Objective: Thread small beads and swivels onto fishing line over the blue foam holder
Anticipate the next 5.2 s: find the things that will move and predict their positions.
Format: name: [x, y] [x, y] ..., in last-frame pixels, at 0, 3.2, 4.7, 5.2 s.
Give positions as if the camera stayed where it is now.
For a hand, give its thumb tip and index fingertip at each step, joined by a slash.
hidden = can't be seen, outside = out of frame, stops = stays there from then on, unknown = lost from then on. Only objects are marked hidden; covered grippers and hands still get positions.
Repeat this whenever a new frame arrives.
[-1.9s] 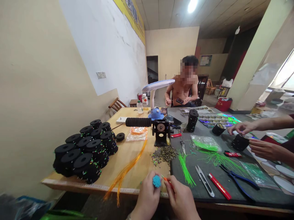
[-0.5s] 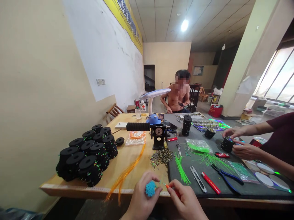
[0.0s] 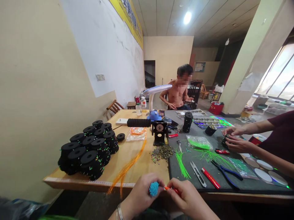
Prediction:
blue foam holder: [154, 189] [146, 180] [160, 189] [155, 191]
orange needle tool: [171, 189] [162, 173] stops
blue-handled pliers: [226, 173] [171, 191] [180, 190] [221, 175]
left hand: [163, 188]/[164, 190] [158, 177]/[158, 178] [171, 188]/[171, 181] [170, 191]/[166, 192]
right hand: [168, 190]/[169, 196] [166, 195]/[167, 196] [177, 197]/[179, 200] [221, 177]/[222, 177]

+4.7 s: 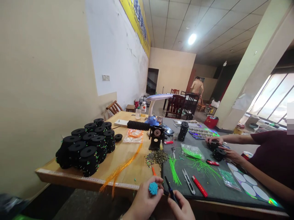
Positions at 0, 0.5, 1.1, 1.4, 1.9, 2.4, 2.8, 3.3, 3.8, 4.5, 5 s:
blue foam holder: [153, 188] [148, 190] [148, 189] [145, 187] [145, 190] [147, 192] [147, 191] [145, 190] stops
blue-handled pliers: [171, 191] [213, 185] [208, 181] stops
silver thread snips: [189, 182] [189, 182] [187, 176] [188, 175] [164, 191] [160, 192] [161, 192] [164, 191] [187, 175] stops
long red lighter: [200, 186] [200, 186] [200, 186] [200, 186] [200, 186] [200, 186] [200, 186] [200, 186] [198, 181] [196, 174] [169, 195]
left hand: [164, 187]/[163, 182] [162, 189]/[158, 193] [162, 189]/[158, 195] [158, 186]/[153, 191] [158, 187]/[153, 191] [160, 190]/[156, 194] [160, 190]/[156, 193] [159, 189]/[157, 193] [158, 187]/[155, 193] [158, 187]/[155, 194] [157, 186]/[155, 191]
right hand: [167, 198]/[169, 202] [209, 185]/[210, 186] [192, 183]/[190, 183] [193, 181]/[190, 180] [165, 195]/[165, 200] [161, 196]/[162, 205] [161, 196]/[163, 206] [166, 191]/[166, 204] [186, 176]/[186, 176] [197, 174]/[194, 177] [167, 191]/[165, 190]

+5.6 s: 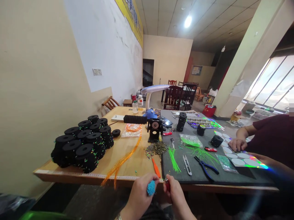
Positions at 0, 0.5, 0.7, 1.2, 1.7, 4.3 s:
blue foam holder: [151, 188] [152, 188] [152, 188] [152, 189] [151, 189] [142, 186]
long red lighter: [167, 185] [166, 185] [166, 184] [165, 184] [165, 184] [196, 166]
left hand: [157, 181]/[159, 185] [156, 182]/[159, 186] [156, 181]/[158, 186] [156, 182]/[159, 186] [155, 182]/[158, 186] [152, 184]/[151, 185]
right hand: [167, 171]/[164, 192] [165, 172]/[163, 193] [166, 171]/[163, 192] [165, 171]/[163, 192] [165, 171]/[162, 192] [161, 181]/[157, 182]

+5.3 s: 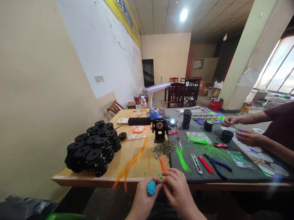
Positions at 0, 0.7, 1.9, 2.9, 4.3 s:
blue foam holder: [151, 188] [142, 192] [108, 210] [125, 188] [178, 157]
left hand: [160, 184]/[161, 184] [150, 193]/[151, 194] [122, 199]/[122, 206] [137, 180]/[139, 178] [180, 160]/[180, 163]
right hand: [166, 184]/[163, 185] [158, 190]/[154, 192] [135, 180]/[130, 179] [143, 176]/[141, 179] [169, 179]/[167, 182]

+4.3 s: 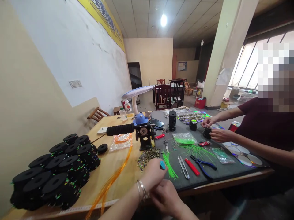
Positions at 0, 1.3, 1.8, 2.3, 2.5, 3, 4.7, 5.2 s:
blue foam holder: [163, 164] [155, 183] [149, 192] [141, 189] stops
long red lighter: [192, 167] [192, 167] [192, 167] [190, 160] [178, 177] [158, 193] [156, 196] [180, 175]
thin green tube: hidden [168, 194] [161, 186] [155, 187] hidden hidden hidden hidden
left hand: [165, 168]/[165, 171] [171, 186]/[165, 192] [163, 192]/[160, 197] [153, 182]/[153, 183] stops
right hand: [154, 194]/[151, 196] [167, 178]/[167, 183] [173, 175]/[173, 175] [188, 163]/[187, 165] [174, 176]/[174, 182] [151, 188]/[155, 195] [155, 178]/[156, 196] [182, 168]/[179, 174]

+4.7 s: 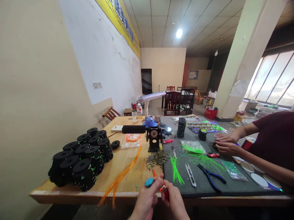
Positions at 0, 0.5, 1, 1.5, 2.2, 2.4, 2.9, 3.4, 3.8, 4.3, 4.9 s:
blue foam holder: [149, 182] [149, 184] [150, 185] [143, 199] [144, 201] [152, 196] [145, 181] [145, 182] [142, 181] [140, 179] [140, 178]
long red lighter: [166, 193] [188, 178] [196, 175] [191, 175] stops
left hand: [162, 178]/[161, 179] [160, 180]/[160, 182] [160, 181]/[159, 184] [156, 195]/[153, 200] [156, 197]/[155, 202] [160, 196]/[160, 198] [156, 179]/[155, 184] [156, 179]/[156, 185] [152, 177]/[152, 181] [151, 177]/[149, 177] [150, 176]/[150, 176]
right hand: [164, 178]/[163, 195] [190, 174]/[187, 179] [196, 175]/[195, 171] [174, 202]/[171, 198] [167, 195]/[164, 197] [166, 194]/[163, 196] [176, 177]/[176, 177] [159, 174]/[159, 175] [159, 172]/[160, 177] [153, 178]/[156, 185] [150, 183]/[153, 189]

